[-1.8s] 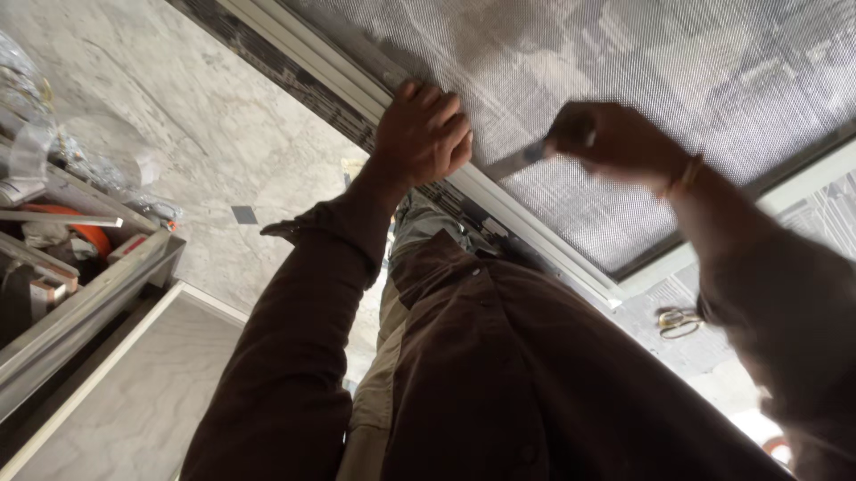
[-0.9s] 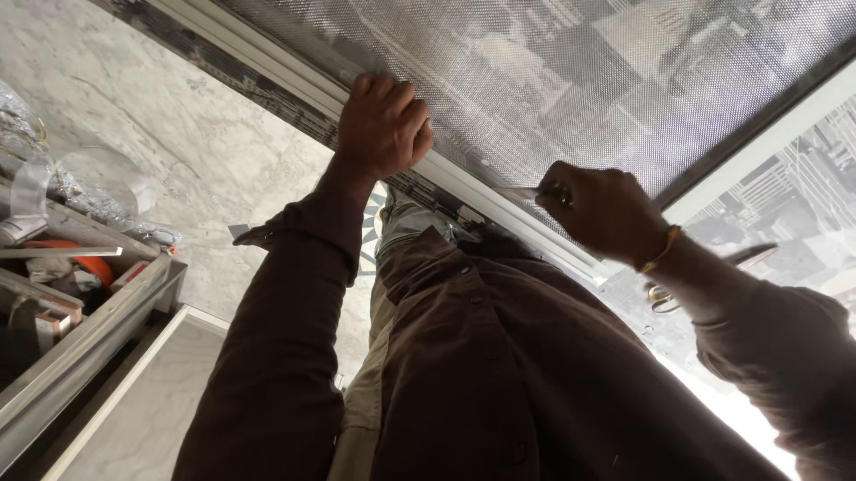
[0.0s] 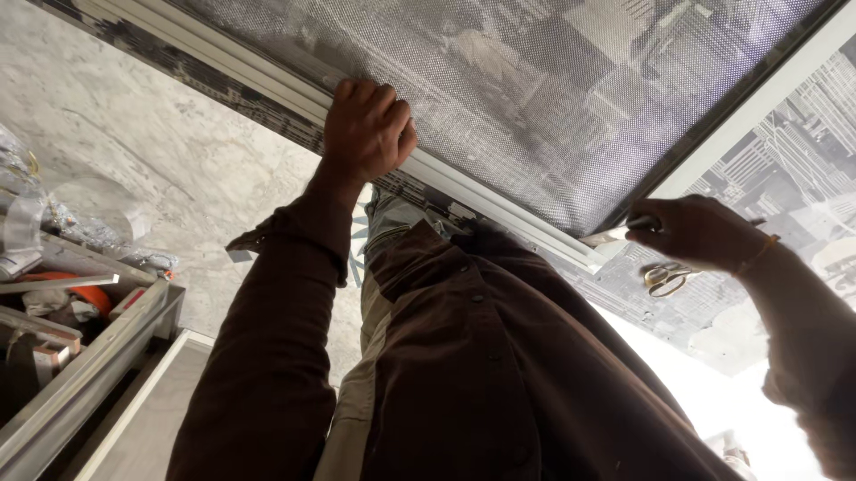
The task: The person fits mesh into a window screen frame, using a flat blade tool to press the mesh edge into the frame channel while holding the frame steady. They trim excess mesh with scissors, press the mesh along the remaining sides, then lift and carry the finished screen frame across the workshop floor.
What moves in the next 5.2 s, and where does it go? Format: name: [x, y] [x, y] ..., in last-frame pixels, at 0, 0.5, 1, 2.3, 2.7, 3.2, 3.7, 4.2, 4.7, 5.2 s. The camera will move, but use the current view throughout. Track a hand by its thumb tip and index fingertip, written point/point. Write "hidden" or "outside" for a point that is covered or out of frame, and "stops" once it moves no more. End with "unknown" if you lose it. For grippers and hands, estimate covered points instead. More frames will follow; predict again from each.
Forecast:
metal try square: [621, 231] [496, 86] outside [357, 47] [400, 83] [451, 114] [451, 96] [463, 106] [443, 76] [399, 60]
left hand: [408, 117]/[394, 119] [280, 41]/[268, 25] [244, 20]/[227, 26] [240, 23]/[229, 31] [243, 24]/[234, 31] [243, 30]/[233, 29] [245, 24]/[229, 29] stops
right hand: [631, 233]/[630, 224] [520, 86]/[525, 83] outside [350, 41]/[371, 41] [399, 81]/[419, 83] [459, 110]/[475, 113] [470, 87]/[481, 87] [469, 106]/[484, 106] [457, 71]/[468, 74] [408, 47]/[424, 47]

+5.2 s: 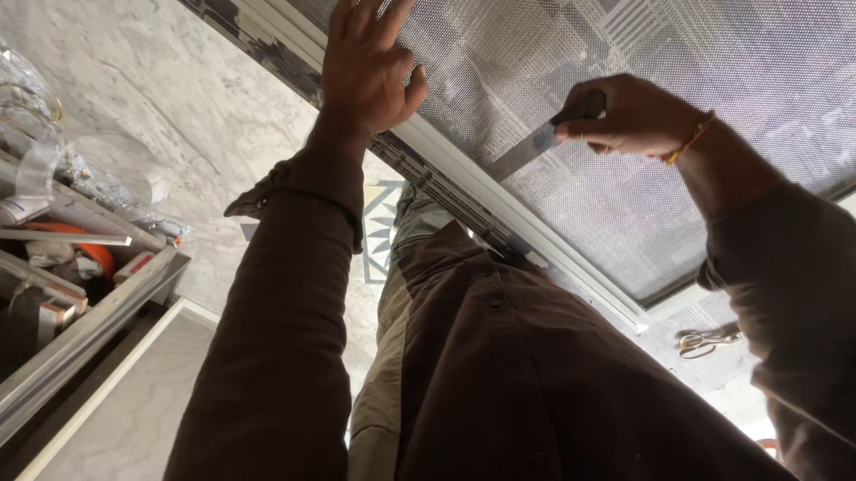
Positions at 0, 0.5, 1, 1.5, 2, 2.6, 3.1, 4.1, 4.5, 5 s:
metal try square: [543, 138] [520, 116] [580, 163] [495, 47] outside outside outside outside outside [410, 37]
left hand: [411, 74]/[393, 77] [416, 75]/[397, 79] [420, 71]/[401, 80] [396, 70]/[387, 52] outside outside outside outside [322, 24]/outside [385, 120]/[369, 65]
right hand: [560, 133]/[567, 130] [536, 115]/[544, 114] [594, 166]/[606, 168] [534, 64]/[539, 69] outside outside outside outside/[415, 4] [464, 27]/[482, 27] [448, 67]/[466, 60]

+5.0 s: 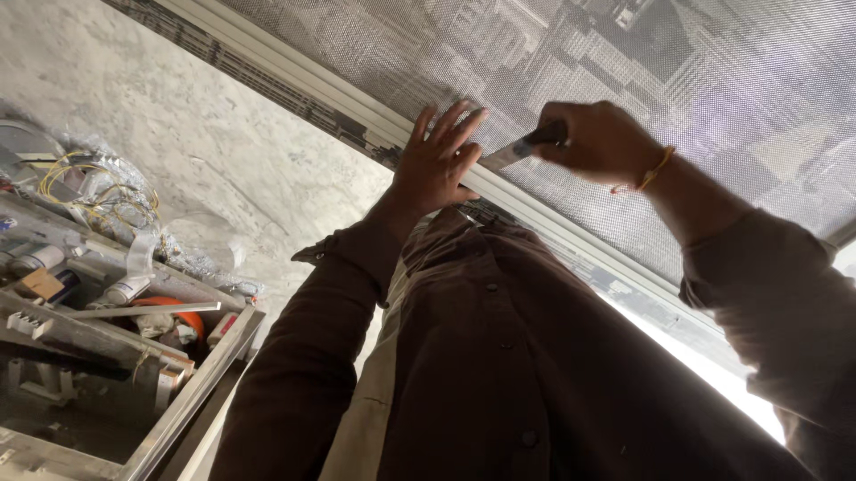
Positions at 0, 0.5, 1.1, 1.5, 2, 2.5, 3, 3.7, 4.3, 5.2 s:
metal try square: [522, 147] [542, 160] [594, 194] [658, 173] [661, 167] stops
brass-handled scissors: [816, 360] [816, 360] [816, 360] [816, 360] [816, 360] [816, 360] [831, 344] [699, 281] [561, 215] [411, 163]
left hand: [479, 195]/[467, 158] [492, 192]/[479, 171] [489, 194]/[476, 168] [499, 200]/[485, 143] [372, 104]/[365, 96] [301, 97]/[298, 88] [299, 98]/[309, 98] [354, 65]/[347, 55] [402, 66]/[401, 51] [437, 76]/[445, 76]
right hand: [538, 153]/[550, 144] [545, 162]/[560, 152] [597, 189]/[609, 181] [670, 166]/[674, 158] [673, 170]/[705, 147] [686, 215]/[721, 196] [804, 334]/[820, 330] [782, 319]/[784, 318] [550, 234]/[563, 195] [415, 172]/[427, 148]

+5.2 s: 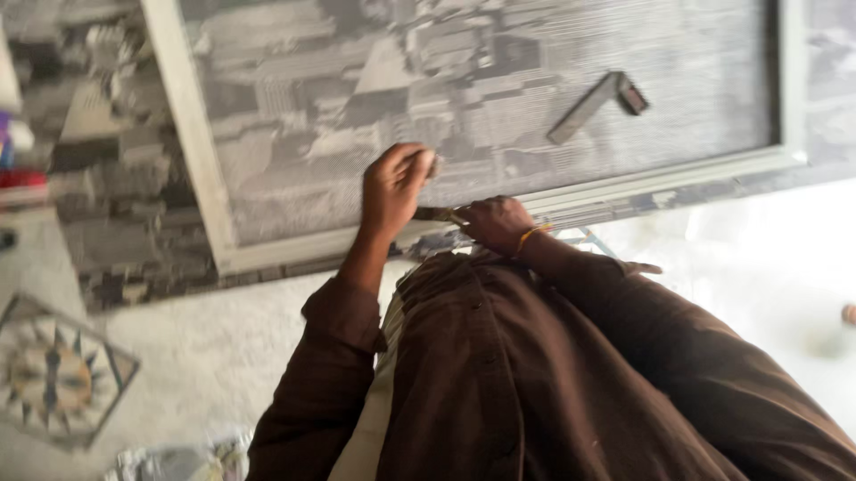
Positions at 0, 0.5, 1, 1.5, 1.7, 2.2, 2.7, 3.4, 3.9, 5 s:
metal try square: [598, 96] [598, 96] [598, 96] [598, 96] [598, 96] [598, 96] [537, 73] [317, 145] [268, 160] [304, 191]
brass-handled scissors: [453, 216] [554, 210] [744, 217] outside outside hidden hidden hidden hidden hidden
left hand: [428, 154]/[432, 152] [336, 247]/[342, 242] [382, 265]/[376, 262] [402, 310]/[386, 304] [419, 350]/[401, 347] [459, 350]/[437, 349] [359, 331]/[342, 327] [266, 218]/[220, 239] [258, 222]/[225, 234] [254, 226]/[223, 234]
right hand: [461, 231]/[456, 212] [538, 239]/[547, 227] [697, 234]/[694, 239] [841, 121]/[850, 135] outside [612, 86]/[620, 57] [534, 103]/[521, 99] [323, 134]/[327, 124] [270, 149]/[274, 139] [309, 184]/[310, 173]

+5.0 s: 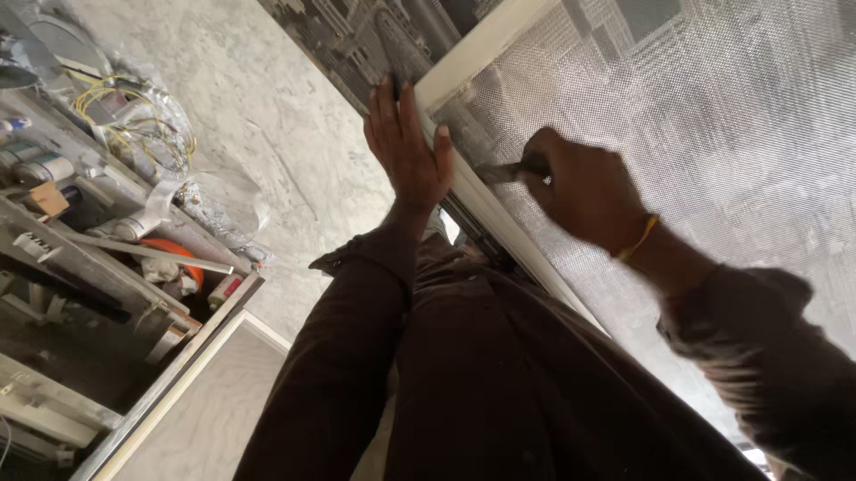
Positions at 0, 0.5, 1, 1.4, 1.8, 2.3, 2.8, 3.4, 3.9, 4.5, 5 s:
metal try square: [516, 170] [538, 194] [576, 215] [582, 245] [602, 270] [616, 297] [588, 151] [507, 91] [497, 129] [622, 322] outside
left hand: [439, 125]/[403, 84] [440, 126]/[404, 85] [442, 128]/[404, 88] [441, 127]/[403, 87] [445, 130]/[405, 89] [444, 133]/[405, 91] [446, 136]/[401, 88] [438, 137]/[409, 87] [442, 140]/[407, 88] [425, 135]/[382, 79] [493, 299]/[515, 275]
right hand: [529, 172]/[541, 159] [552, 197]/[564, 186] [577, 225]/[589, 217] [587, 252]/[599, 244] [610, 274]/[618, 267] [625, 301]/[629, 294] [616, 156]/[623, 155] [526, 84]/[542, 79] [499, 131]/[515, 125] [626, 328]/[633, 321] outside

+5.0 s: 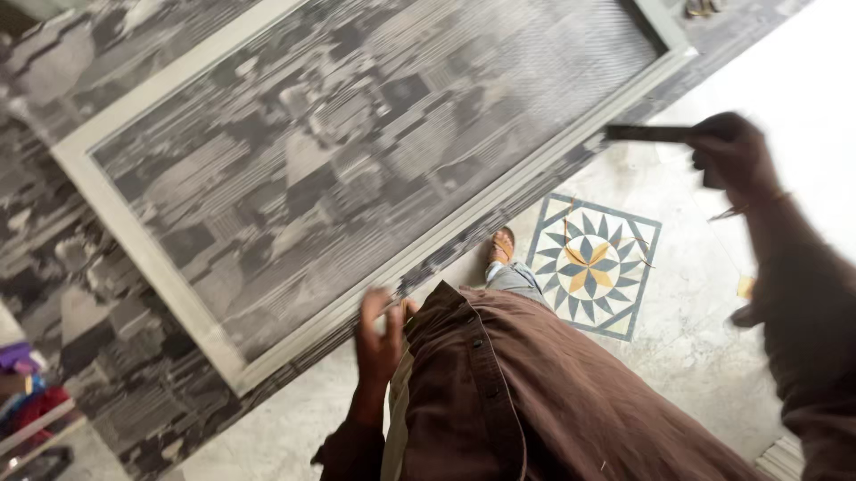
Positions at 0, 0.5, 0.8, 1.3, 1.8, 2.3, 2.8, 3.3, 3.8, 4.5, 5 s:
metal try square: [673, 134] [648, 131] [622, 102] [619, 41] [624, 50] [649, 39] [579, 87] [520, 262] [459, 322] [343, 300] [349, 247]
left hand: [395, 309]/[382, 288] [636, 160]/[637, 149] [613, 105]/[619, 109] [618, 31]/[606, 37] [623, 40]/[612, 45] [661, 28]/[644, 33] [574, 83]/[567, 88] [515, 280]/[511, 275] [502, 357]/[466, 333] [365, 395]/[340, 363] [193, 326]/[190, 313]
right hand: [689, 134]/[692, 129] [672, 181]/[653, 148] [674, 151]/[658, 129] [653, 112]/[678, 52] [654, 110]/[680, 53] [654, 111]/[679, 53] [653, 105]/[680, 38] [648, 92]/[684, 29] [518, 348]/[469, 324] [369, 325]/[351, 322] [357, 260]/[356, 267]

